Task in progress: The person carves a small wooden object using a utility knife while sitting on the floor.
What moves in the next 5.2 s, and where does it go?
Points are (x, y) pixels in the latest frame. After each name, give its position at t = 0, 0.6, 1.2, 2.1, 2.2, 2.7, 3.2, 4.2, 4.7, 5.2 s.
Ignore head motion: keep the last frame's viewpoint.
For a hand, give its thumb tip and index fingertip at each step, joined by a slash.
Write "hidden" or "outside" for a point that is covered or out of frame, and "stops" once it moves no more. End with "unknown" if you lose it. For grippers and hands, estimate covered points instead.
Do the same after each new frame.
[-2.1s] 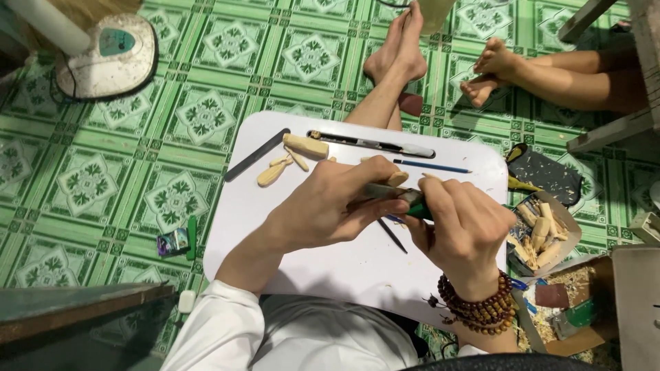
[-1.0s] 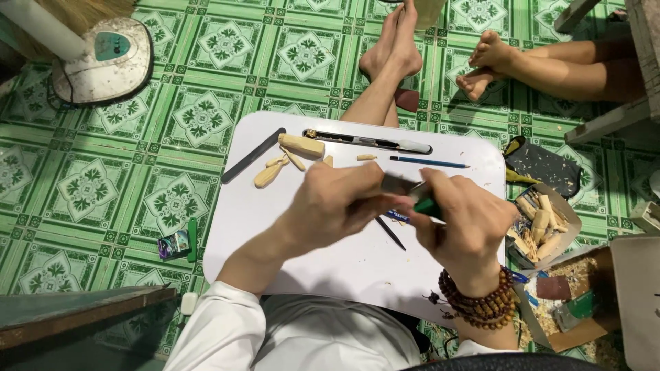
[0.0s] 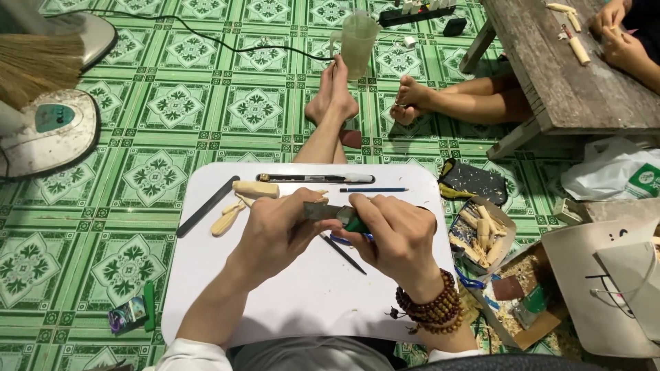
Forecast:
green-handled utility knife: (352, 220) (365, 227) (384, 213) (356, 220) (357, 221) (384, 221) (356, 233) (397, 226) (385, 210) (376, 198)
long carved wooden piece with rounded end: hidden (331, 208) (331, 202) (329, 194) (332, 197) (311, 205) (325, 220) (314, 226) hidden hidden
left hand: (335, 219)/(327, 211) (349, 237)/(344, 215) (337, 230)/(329, 226) (325, 226)/(338, 173) (325, 222)/(340, 175) (312, 216)/(319, 200) (339, 245)/(340, 213) (325, 231)/(338, 197) (305, 211)/(314, 200) unknown
right hand: (342, 235)/(347, 198) (346, 243)/(353, 203) (366, 229)/(379, 187) (351, 228)/(358, 192) (353, 232)/(358, 193) (380, 227)/(378, 193) (352, 246)/(354, 203) (378, 231)/(385, 193) unknown

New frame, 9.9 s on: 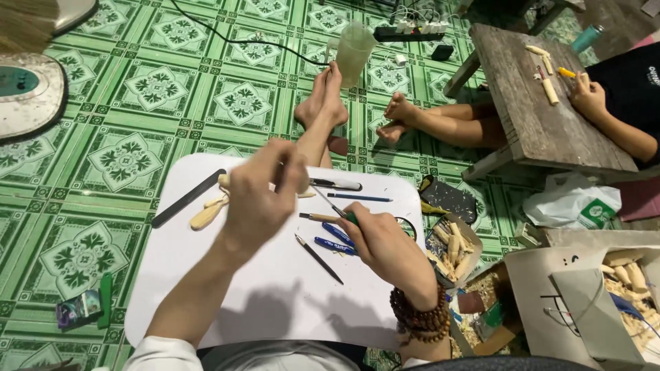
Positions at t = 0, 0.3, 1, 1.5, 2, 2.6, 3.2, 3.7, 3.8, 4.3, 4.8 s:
green-handled utility knife: (349, 216) (379, 202) (333, 210) (338, 214) (382, 205) (348, 214) (391, 208) (363, 218) (369, 218) (347, 229) (344, 223)
long carved wooden piece with rounded end: (295, 175) (297, 158) (321, 172) (319, 186) (320, 195) (320, 191) (324, 199) (317, 190) (318, 190) (321, 195) (324, 191)
left hand: (295, 152)/(296, 160) (279, 149)/(274, 152) (313, 212)/(328, 169) (331, 221)/(320, 197) (338, 222)/(325, 205) (339, 227)/(320, 207) (338, 216)/(316, 212) (308, 215)/(332, 162) (298, 207)/(330, 161) (326, 235)/(336, 165) (327, 227)/(331, 176)
right hand: (348, 223)/(346, 226) (365, 208)/(357, 191) (329, 220)/(339, 180) (327, 227)/(341, 190) (363, 207)/(388, 182) (341, 227)/(353, 193) (374, 212)/(395, 184) (350, 226)/(364, 201) (351, 226)/(368, 201) (338, 238)/(346, 208) (337, 232)/(349, 204)

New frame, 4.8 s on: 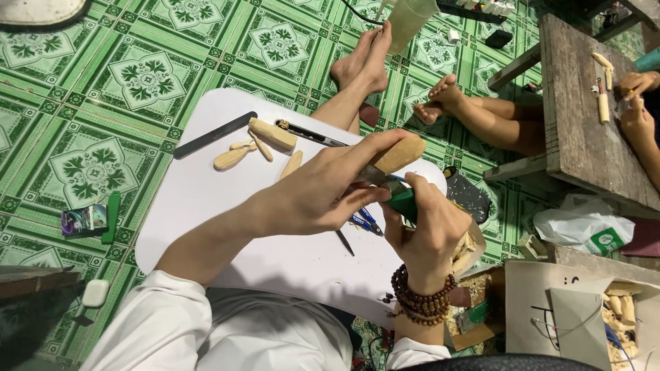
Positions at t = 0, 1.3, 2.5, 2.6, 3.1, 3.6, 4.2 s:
green-handled utility knife: (401, 196) (416, 197) (417, 199) (409, 193) (470, 184) (411, 191) (464, 187)
long carved wooden piece with rounded end: (395, 158) (389, 158) (385, 149) (390, 148) (390, 169) (399, 153) (383, 147)
left hand: (387, 196)/(408, 142) (385, 180)/(406, 144) (390, 189)/(408, 139) (391, 190)/(410, 143) (404, 194)/(402, 169) (394, 185)/(415, 143) (398, 169)/(398, 148)
right hand: (392, 203)/(411, 178) (403, 202)/(417, 180) (401, 202)/(416, 180) (399, 196)/(412, 174) (450, 181)/(476, 158) (400, 196)/(423, 158) (447, 187)/(472, 160)

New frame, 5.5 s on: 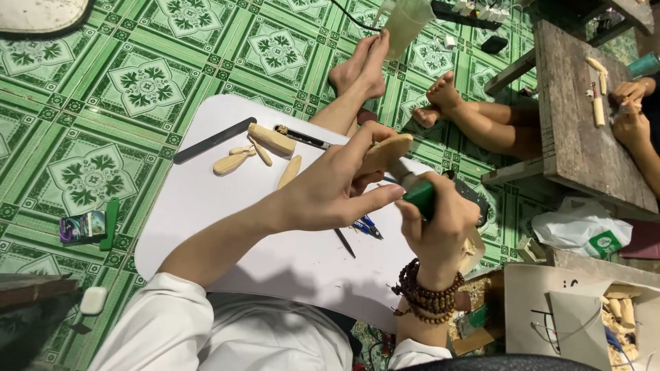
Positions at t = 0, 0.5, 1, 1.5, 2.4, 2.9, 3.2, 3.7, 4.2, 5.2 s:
green-handled utility knife: (419, 192) (524, 165) (410, 190) (408, 183) (406, 195) (408, 192) (407, 191) (426, 193) (401, 190) (403, 192)
long carved wooden piece with rounded end: (385, 153) (387, 177) (395, 151) (395, 145) (396, 159) (403, 156) (401, 156) (375, 152) (372, 153) (366, 154)
left hand: (399, 192)/(401, 152) (402, 188)/(392, 170) (399, 189)/(405, 157) (399, 175)/(394, 149) (394, 190)/(414, 155) (400, 187)/(411, 153) (399, 183)/(406, 152) (382, 168)/(397, 153) (390, 182)/(407, 152) (367, 183)/(381, 149)
right hand: (404, 202)/(420, 180) (482, 172)/(478, 182) (397, 202)/(415, 192) (390, 188)/(415, 187) (390, 206)/(415, 197) (390, 202)/(414, 195) (401, 194)/(417, 193) (407, 202)/(424, 195) (386, 200)/(417, 188) (389, 201)/(415, 194)

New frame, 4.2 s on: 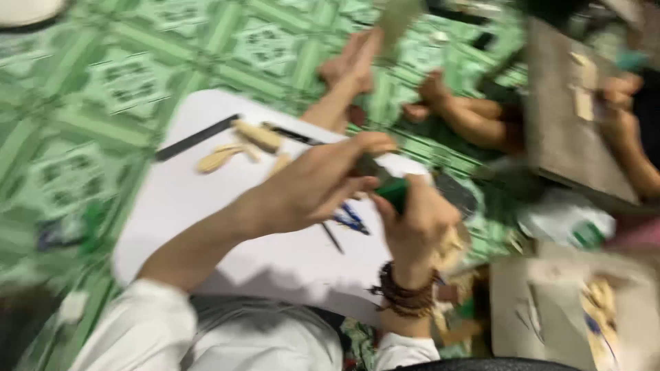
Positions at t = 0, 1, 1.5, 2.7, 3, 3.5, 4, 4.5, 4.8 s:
green-handled utility knife: (391, 188) (392, 189) (393, 176) (397, 184) (398, 179) (429, 188) (400, 187) (468, 192) (473, 203)
long carved wooden piece with rounded end: (361, 150) (356, 152) (371, 145) (385, 152) (386, 144) (369, 150) (366, 157) (370, 177) (372, 159)
left hand: (379, 180)/(396, 150) (357, 181)/(371, 146) (363, 173)/(379, 143) (380, 184)/(395, 150) (384, 170)/(394, 146) (388, 180)/(391, 153) (376, 192)/(371, 161) (394, 193)/(377, 175) (389, 176)/(392, 172)
right hand: (375, 198)/(407, 185) (379, 199)/(405, 191) (379, 188)/(402, 184) (385, 198)/(407, 182) (391, 185)/(410, 177) (407, 191)/(426, 183) (384, 200)/(408, 183) (440, 194)/(451, 185) (442, 204)/(466, 197)

